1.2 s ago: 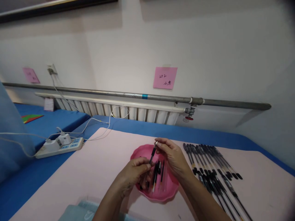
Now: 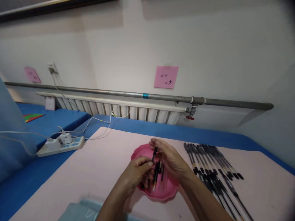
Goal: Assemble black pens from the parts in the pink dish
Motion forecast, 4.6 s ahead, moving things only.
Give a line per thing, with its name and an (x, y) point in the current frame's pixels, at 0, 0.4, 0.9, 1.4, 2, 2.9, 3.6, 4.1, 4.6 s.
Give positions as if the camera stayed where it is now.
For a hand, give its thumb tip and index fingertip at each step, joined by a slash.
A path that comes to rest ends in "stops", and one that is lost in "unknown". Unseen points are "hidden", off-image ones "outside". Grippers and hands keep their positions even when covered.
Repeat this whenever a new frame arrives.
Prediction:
clear pen with black grip: (153, 160) (147, 157) (144, 155) (146, 156) (152, 161) (139, 153) (135, 148) (135, 148) (126, 144)
left hand: (154, 161)/(157, 164) (151, 158)/(152, 161) (148, 155)/(149, 159) (149, 156)/(149, 161) (154, 161)/(157, 165) (141, 152)/(142, 150) (137, 149)/(137, 146) (137, 149)/(137, 146) (128, 146)/(128, 142)
right hand: (156, 141)/(153, 142) (162, 136)/(153, 139) (163, 135)/(152, 140) (162, 136)/(153, 141) (155, 144)/(156, 149) (164, 164)/(163, 167) (157, 164)/(156, 170) (154, 164)/(154, 166) (157, 157)/(153, 159)

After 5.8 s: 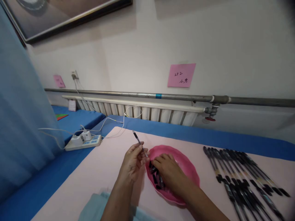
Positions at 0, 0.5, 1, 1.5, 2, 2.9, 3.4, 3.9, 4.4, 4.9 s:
clear pen with black grip: (141, 144) (141, 144) (141, 148) (142, 145) (144, 147) (146, 149) (147, 150) stops
black pen end plug: hidden hidden hidden hidden hidden (162, 152) (162, 155) (163, 155) (162, 157) (161, 159)
left hand: (143, 145)/(143, 143) (143, 144)/(142, 143) (145, 148)/(144, 144) (145, 145)/(145, 144) (148, 146)/(147, 145) (153, 150)/(150, 149) (154, 150)/(150, 151) stops

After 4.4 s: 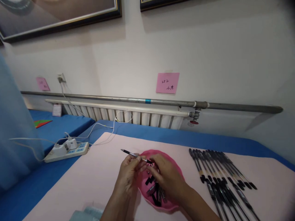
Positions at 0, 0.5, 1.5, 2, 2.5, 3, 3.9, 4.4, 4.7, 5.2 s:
clear pen with black grip: (137, 157) (137, 157) (130, 154) (134, 155) (135, 155) (134, 155) (134, 155) (145, 163) (147, 166) (146, 168)
clear and black pen cap: hidden hidden hidden hidden hidden hidden (153, 189) (164, 150) (163, 154) (163, 160)
left hand: (143, 155)/(139, 155) (143, 156)/(139, 155) (133, 153)/(134, 150) (135, 150)/(138, 152) (136, 151)/(140, 154) (136, 152)/(138, 153) (137, 152)/(138, 154) (148, 161)/(148, 161) (151, 165)/(149, 165) (148, 168)/(149, 169)
right hand: (149, 164)/(148, 165) (149, 166)/(151, 172) (165, 157)/(165, 163) (156, 178)/(155, 183) (151, 179)/(154, 185) (168, 167)/(165, 172) (161, 187)/(157, 189) (170, 152)/(166, 149) (169, 156)/(165, 155) (170, 160)/(164, 160)

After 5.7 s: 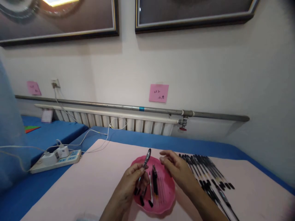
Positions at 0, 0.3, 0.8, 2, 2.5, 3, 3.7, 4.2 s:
clear pen with black grip: (142, 171) (168, 192) outside hidden hidden hidden hidden hidden
clear and black pen cap: (148, 155) (160, 168) (240, 206) hidden hidden hidden hidden hidden
black ink refill: hidden hidden hidden hidden hidden hidden (149, 176) (135, 170)
left hand: (147, 167)/(148, 169) (171, 189)/(168, 183) outside/(193, 219) (131, 168)/(134, 170) (127, 161)/(129, 164) (134, 167)/(137, 168) (135, 165)/(137, 168) (137, 166)/(138, 173)
right hand: (160, 158)/(158, 157) (175, 205)/(167, 201) outside (205, 207)/(198, 201) (163, 165)/(159, 170) (158, 177)/(155, 182) (155, 181)/(150, 179) (153, 171)/(153, 175)

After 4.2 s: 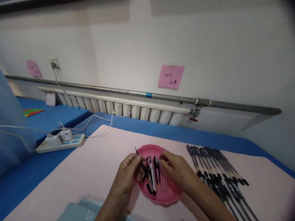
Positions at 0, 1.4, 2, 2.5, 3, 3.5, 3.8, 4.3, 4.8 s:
black ink refill: (141, 160) (130, 153) (130, 154) (136, 155) (150, 159) hidden hidden hidden hidden
clear pen barrel: (163, 178) (149, 169) (149, 171) (146, 167) (150, 164) (135, 158) (134, 156) stops
black pen end plug: hidden hidden hidden hidden hidden hidden hidden (154, 167) (150, 159)
left hand: (143, 155)/(144, 162) (127, 148)/(129, 145) (128, 149)/(129, 146) (139, 154)/(140, 151) (149, 162)/(154, 155) (136, 155)/(139, 150) (134, 154)/(136, 152) (138, 155)/(136, 152) (139, 156)/(137, 155)
right hand: (160, 161)/(159, 165) (151, 172)/(147, 177) (153, 172)/(149, 179) (150, 169)/(143, 171) (151, 164)/(147, 161) (155, 187)/(154, 194) (151, 189)/(151, 197) (154, 173)/(152, 177) (153, 160)/(152, 160)

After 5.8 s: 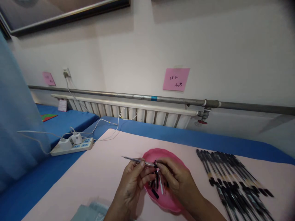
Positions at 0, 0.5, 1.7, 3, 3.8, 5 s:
clear pen barrel: (140, 161) (140, 162) (141, 162) (133, 165) (156, 175) (154, 177)
black pen end plug: (156, 165) (157, 166) (155, 171) (132, 187) hidden hidden
black rubber pen grip: hidden hidden hidden (153, 187) (170, 153) (160, 160)
left hand: (146, 161)/(145, 161) (145, 160)/(146, 162) (147, 160)/(146, 164) (134, 154)/(138, 153) (158, 169)/(163, 173) (157, 170)/(158, 177)
right hand: (159, 165)/(155, 164) (156, 170)/(156, 172) (155, 171)/(159, 180) (159, 188)/(155, 195) (171, 152)/(171, 149) (161, 160)/(161, 166)

